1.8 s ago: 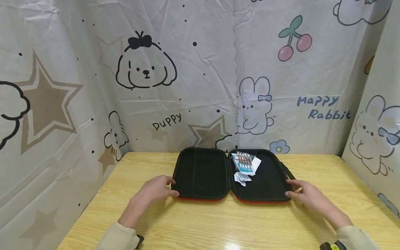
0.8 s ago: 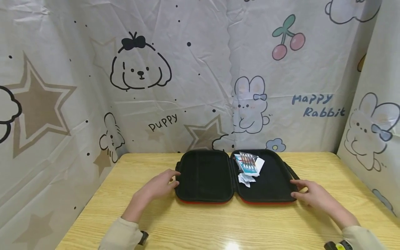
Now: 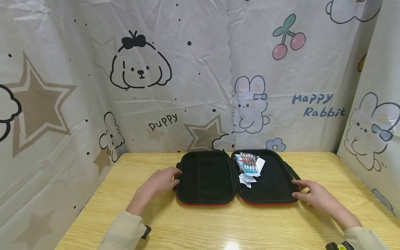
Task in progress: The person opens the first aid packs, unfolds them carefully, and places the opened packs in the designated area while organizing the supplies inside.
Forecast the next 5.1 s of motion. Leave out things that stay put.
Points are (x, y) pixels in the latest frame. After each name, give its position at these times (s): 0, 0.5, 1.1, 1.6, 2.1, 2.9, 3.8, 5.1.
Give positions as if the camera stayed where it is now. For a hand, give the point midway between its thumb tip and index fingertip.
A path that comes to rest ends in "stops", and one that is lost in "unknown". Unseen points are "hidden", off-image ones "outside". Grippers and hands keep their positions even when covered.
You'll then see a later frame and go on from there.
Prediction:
clear pack of cotton swabs: (248, 162) (248, 162) (248, 162) (251, 162) (250, 161) (251, 162) (240, 158) (194, 173)
left hand: (181, 176) (216, 165) (238, 161) (246, 159) (247, 166) (244, 164) (228, 156) (184, 168)

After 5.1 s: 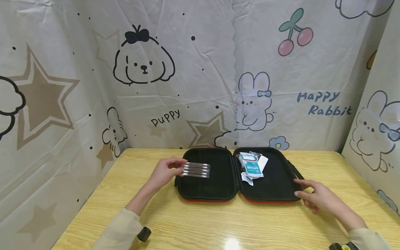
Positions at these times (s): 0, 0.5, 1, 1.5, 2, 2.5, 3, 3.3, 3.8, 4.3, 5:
clear pack of cotton swabs: (196, 170) (187, 178) (185, 184) (186, 186) (198, 189) (211, 188) (213, 188) (214, 187) (219, 188) stops
left hand: (186, 165) (178, 171) (177, 176) (179, 179) (190, 181) (200, 183) (202, 176) (203, 174) (208, 170) (225, 165) (243, 161)

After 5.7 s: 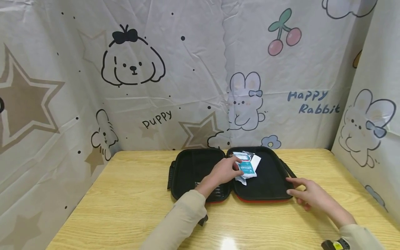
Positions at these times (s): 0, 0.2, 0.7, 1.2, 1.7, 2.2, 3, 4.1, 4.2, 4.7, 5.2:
teal and white packet: (245, 165) (247, 165) (245, 159) (225, 157) (203, 160) (188, 165) (177, 169) (199, 172) (201, 172) (206, 173) (207, 172)
left hand: (241, 166) (241, 169) (234, 161) (215, 158) (197, 158) (181, 159) (170, 162) (191, 164) (192, 164) (193, 162) (205, 155)

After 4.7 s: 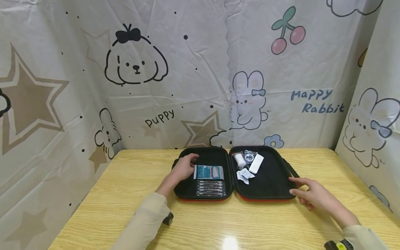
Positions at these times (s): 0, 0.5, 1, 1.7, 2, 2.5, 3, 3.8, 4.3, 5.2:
wrapped white gauze roll: (240, 160) (240, 160) (240, 160) (241, 160) (241, 163) (243, 162) (233, 152) (190, 150) (186, 154) (193, 160)
left hand: (196, 161) (207, 154) (227, 151) (239, 153) (241, 161) (243, 161) (232, 151) (188, 149) (184, 153) (190, 157)

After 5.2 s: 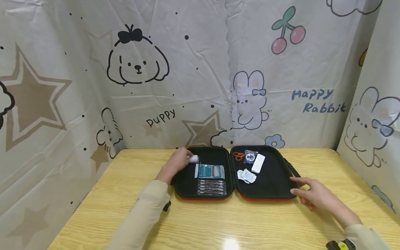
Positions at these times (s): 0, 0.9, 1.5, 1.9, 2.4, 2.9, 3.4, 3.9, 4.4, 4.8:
wrapped white gauze roll: (194, 159) (199, 158) (205, 159) (211, 158) (209, 161) stops
left hand: (190, 157) (196, 154) (199, 151) (199, 147) (202, 148) (203, 150) (219, 148) (237, 151) (255, 160) (258, 167)

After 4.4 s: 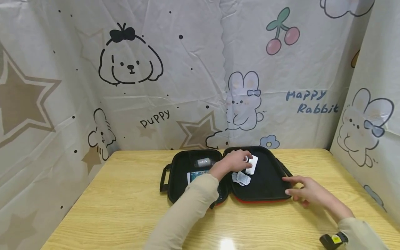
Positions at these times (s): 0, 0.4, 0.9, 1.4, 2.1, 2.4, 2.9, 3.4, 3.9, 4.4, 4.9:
flat white bandage strip: (252, 165) (253, 164) (251, 163) (244, 166) (219, 149) (209, 149) (190, 148) (178, 154) (181, 164) (186, 169) (197, 170)
left hand: (251, 161) (254, 168) (244, 160) (238, 164) (215, 148) (204, 148) (185, 148) (173, 152) (175, 161) (181, 166) (191, 165)

